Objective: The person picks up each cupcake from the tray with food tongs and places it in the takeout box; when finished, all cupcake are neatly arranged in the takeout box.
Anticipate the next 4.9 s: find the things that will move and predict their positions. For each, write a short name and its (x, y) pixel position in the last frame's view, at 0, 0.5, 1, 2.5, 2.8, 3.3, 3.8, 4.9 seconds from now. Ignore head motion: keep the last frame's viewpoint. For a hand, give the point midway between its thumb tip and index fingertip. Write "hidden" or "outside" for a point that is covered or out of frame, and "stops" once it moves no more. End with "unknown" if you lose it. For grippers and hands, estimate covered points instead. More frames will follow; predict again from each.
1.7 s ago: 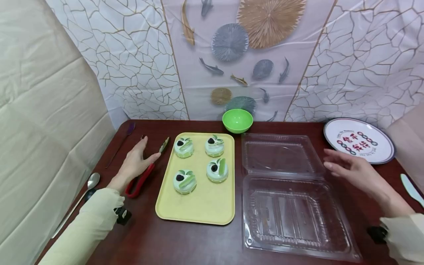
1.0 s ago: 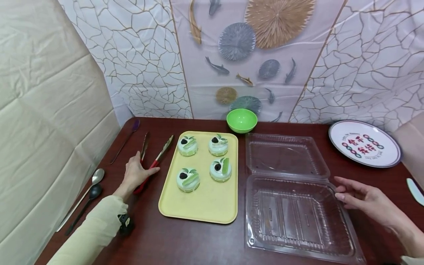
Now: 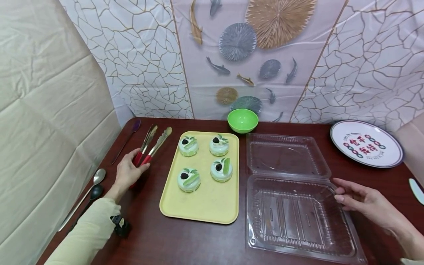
red-handled metal tongs: (148, 150) (155, 147) (156, 171) (161, 185) (162, 185) (163, 185) (172, 173) (273, 196)
green cream cupcake: (189, 180) (189, 180) (189, 180) (189, 180) (189, 180) (191, 180) (203, 168) (310, 211)
left hand: (149, 156) (155, 152) (153, 175) (159, 186) (161, 185) (160, 185) (171, 174) (268, 190)

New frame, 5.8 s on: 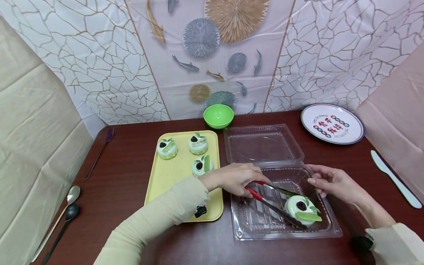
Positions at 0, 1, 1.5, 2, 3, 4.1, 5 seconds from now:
red-handled metal tongs: (267, 194) (265, 195) (251, 187) (188, 160) (172, 173) (175, 176) (223, 173)
green cream cupcake: (202, 166) (202, 166) (202, 166) (202, 166) (202, 166) (203, 169) (260, 174)
left hand: (264, 189) (262, 190) (245, 181) (185, 160) (168, 173) (172, 176) (218, 171)

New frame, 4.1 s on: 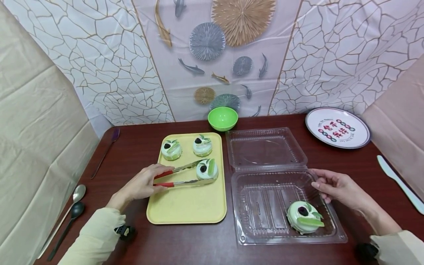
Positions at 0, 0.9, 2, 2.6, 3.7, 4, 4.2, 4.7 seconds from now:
red-handled metal tongs: (179, 177) (227, 175) (248, 182) (251, 181) (251, 183) (251, 183) (250, 183) (248, 181)
green cream cupcake: (207, 170) (265, 177) (283, 190) (284, 191) (282, 194) stops
left hand: (176, 177) (222, 173) (244, 177) (247, 177) (248, 178) (248, 178) (247, 178) (244, 177)

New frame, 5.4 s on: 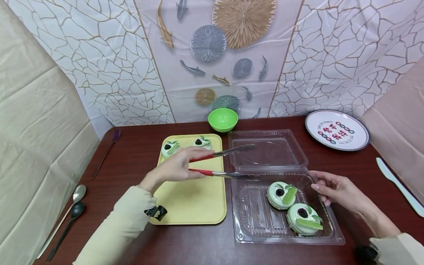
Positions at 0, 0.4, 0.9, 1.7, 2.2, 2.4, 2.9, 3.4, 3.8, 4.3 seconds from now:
red-handled metal tongs: (218, 164) (183, 154) (152, 152) (144, 158) stops
left hand: (213, 164) (179, 157) (151, 155) (143, 161) stops

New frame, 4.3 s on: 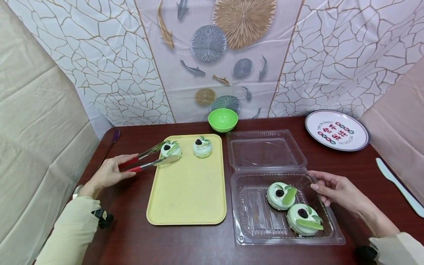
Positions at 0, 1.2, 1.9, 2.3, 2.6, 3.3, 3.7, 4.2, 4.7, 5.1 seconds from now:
red-handled metal tongs: (144, 160) (202, 176) (232, 192) (237, 193) (239, 191) (244, 193) (243, 193) (243, 192) (239, 188) (232, 179)
green cream cupcake: (171, 151) (242, 180) (270, 213) (272, 218) stops
left hand: (143, 164) (198, 174) (229, 187) (234, 188) (237, 185) (242, 187) (242, 186) (241, 185) (237, 181) (228, 173)

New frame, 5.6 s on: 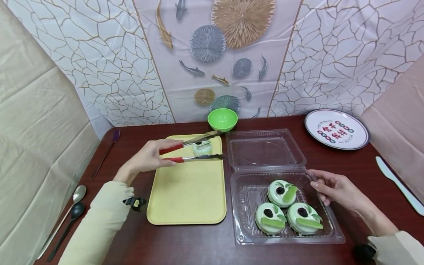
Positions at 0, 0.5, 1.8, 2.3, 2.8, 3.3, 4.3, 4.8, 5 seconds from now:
red-handled metal tongs: (187, 152) (170, 153) (176, 155) (176, 154) (175, 155) (177, 157) (181, 158) stops
left hand: (185, 153) (168, 155) (175, 157) (175, 157) (175, 158) (176, 158) (180, 160) stops

